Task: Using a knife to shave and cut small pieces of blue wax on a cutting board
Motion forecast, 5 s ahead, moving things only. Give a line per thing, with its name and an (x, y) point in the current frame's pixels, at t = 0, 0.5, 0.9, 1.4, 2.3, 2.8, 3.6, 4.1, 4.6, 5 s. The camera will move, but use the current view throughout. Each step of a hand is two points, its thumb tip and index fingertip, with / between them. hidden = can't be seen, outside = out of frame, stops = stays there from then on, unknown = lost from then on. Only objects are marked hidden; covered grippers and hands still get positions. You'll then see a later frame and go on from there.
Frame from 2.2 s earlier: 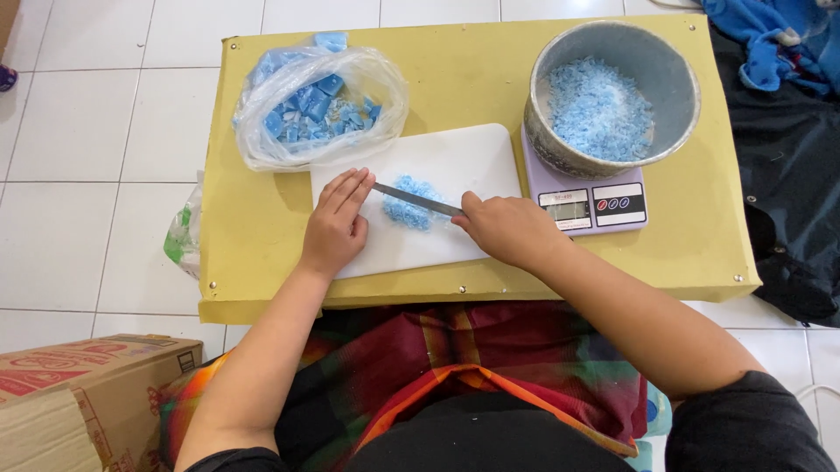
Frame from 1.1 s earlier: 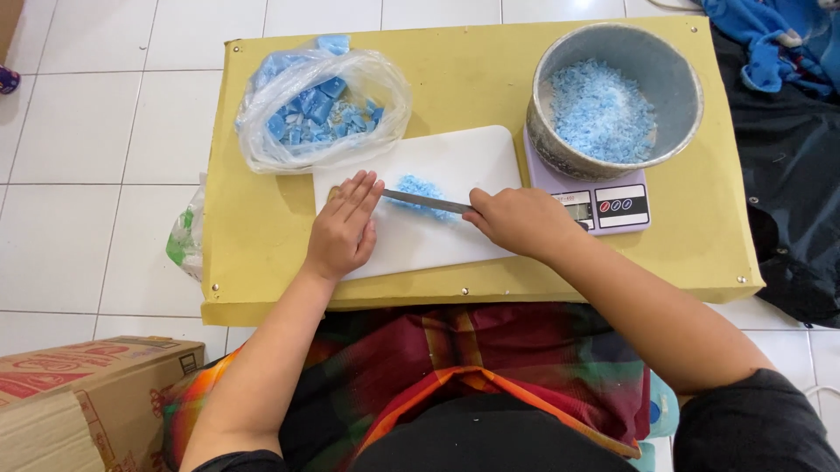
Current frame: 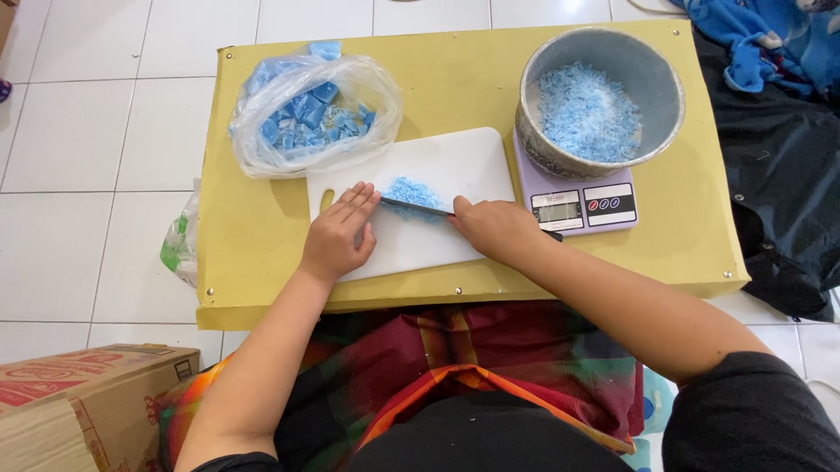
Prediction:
kitchen knife with red and black handle: (448, 214) (447, 221) (460, 202) (467, 204) (449, 218) (433, 229) (431, 233) (432, 233) (430, 235) (434, 225)
small blue wax chunk: hidden hidden hidden hidden (370, 200) (384, 223) (390, 219) stops
left hand: (369, 225)/(380, 196) (373, 222)/(384, 194) (335, 194)/(343, 167) (358, 128)/(360, 115) (370, 210)/(375, 192) (379, 228)/(385, 220) (370, 217)/(382, 189) (370, 217)/(382, 190) (368, 221)/(376, 184) (373, 221)/(378, 183)
right hand: (461, 220)/(473, 222) (455, 226)/(470, 230) (470, 225)/(486, 224) (475, 233)/(486, 229) (467, 252)/(465, 234) (455, 249)/(453, 233) (459, 251)/(467, 252) (455, 245)/(463, 247) (443, 248)/(462, 248) (449, 237)/(469, 239)

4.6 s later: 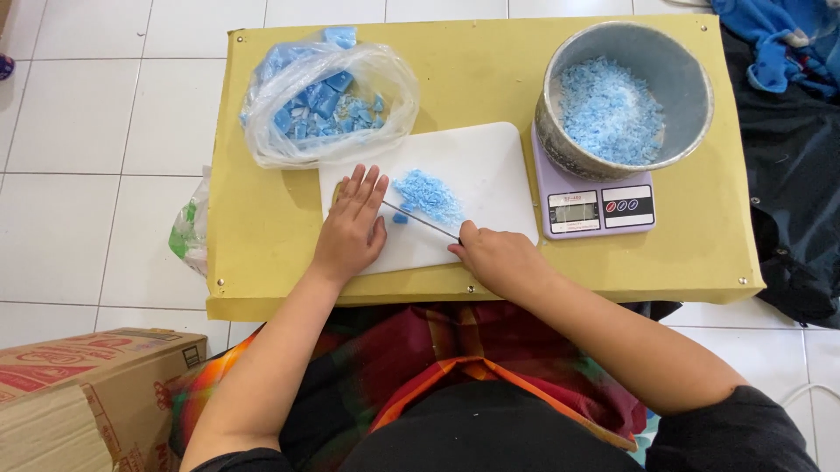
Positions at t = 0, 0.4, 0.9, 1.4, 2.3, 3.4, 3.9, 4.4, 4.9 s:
right hand: (456, 246)/(476, 247) (464, 235)/(484, 238) (463, 231)/(481, 235) (463, 234)/(481, 235) (461, 228)/(477, 230) (453, 243)/(469, 245) stops

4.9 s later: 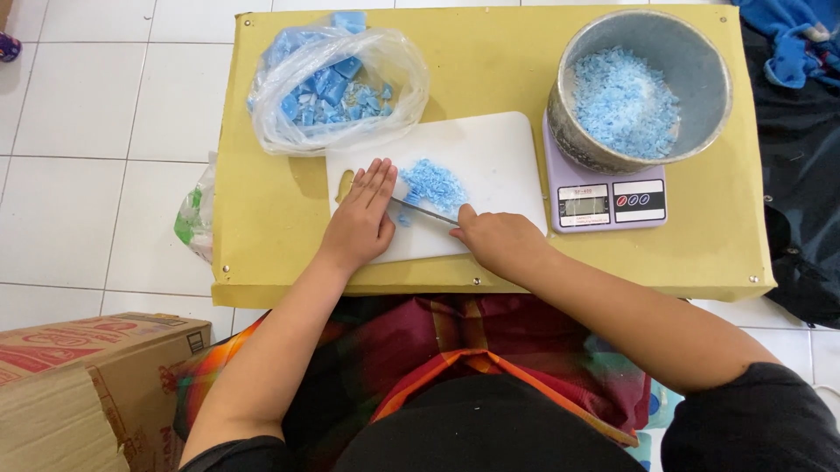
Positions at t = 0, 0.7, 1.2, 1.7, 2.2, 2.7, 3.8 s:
kitchen knife with red and black handle: (448, 220) (449, 213) (449, 211) (449, 213) (467, 208) (479, 212) (443, 224)
small blue wax chunk: (404, 216) (404, 216) (404, 216) (404, 216) (404, 216) (410, 200) (407, 206)
left hand: (383, 211)/(398, 169) (380, 209)/(389, 165) (376, 211)/(387, 169) (377, 213)/(390, 175) (389, 222)/(399, 184) (414, 207)/(411, 188) (380, 195)/(396, 160)
right hand: (461, 231)/(476, 233) (462, 223)/(478, 223) (464, 221)/(480, 222) (461, 222)/(477, 220) (481, 227)/(497, 232) (494, 239)/(498, 239) (472, 261)/(476, 254)

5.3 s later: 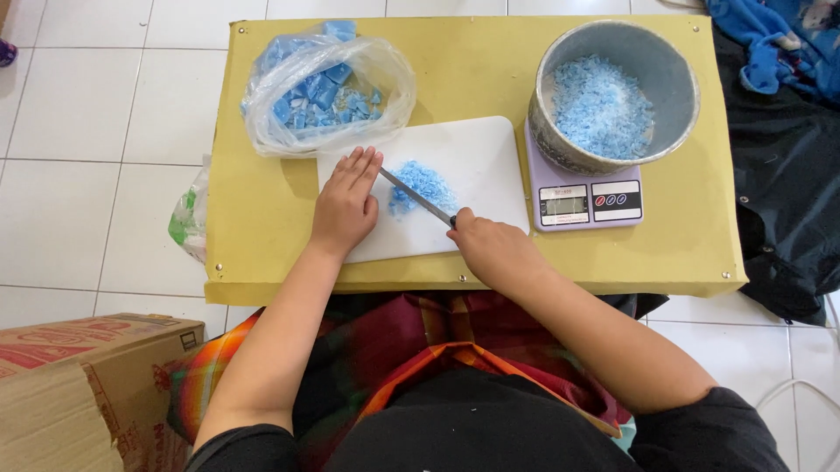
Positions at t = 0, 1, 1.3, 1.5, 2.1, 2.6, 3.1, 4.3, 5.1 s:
kitchen knife with red and black handle: (438, 214) (433, 213) (432, 223) (433, 217) (434, 220) (443, 211) (448, 203) (452, 199) (446, 207)
left hand: (363, 190)/(382, 156) (359, 199)/(379, 167) (359, 200)/(379, 169) (359, 202)/(377, 166) (360, 198)/(374, 179) (358, 215)/(374, 191) (364, 206)/(377, 184) (367, 214)/(382, 189) (363, 208)/(377, 184)
right hand: (457, 236)/(471, 238) (451, 233)/(465, 232) (447, 247)/(461, 246) (447, 234)/(464, 234) (451, 237)/(466, 236) (467, 221)/(479, 215) (467, 214)/(486, 212) (470, 207)/(479, 200) (459, 216)/(476, 214)

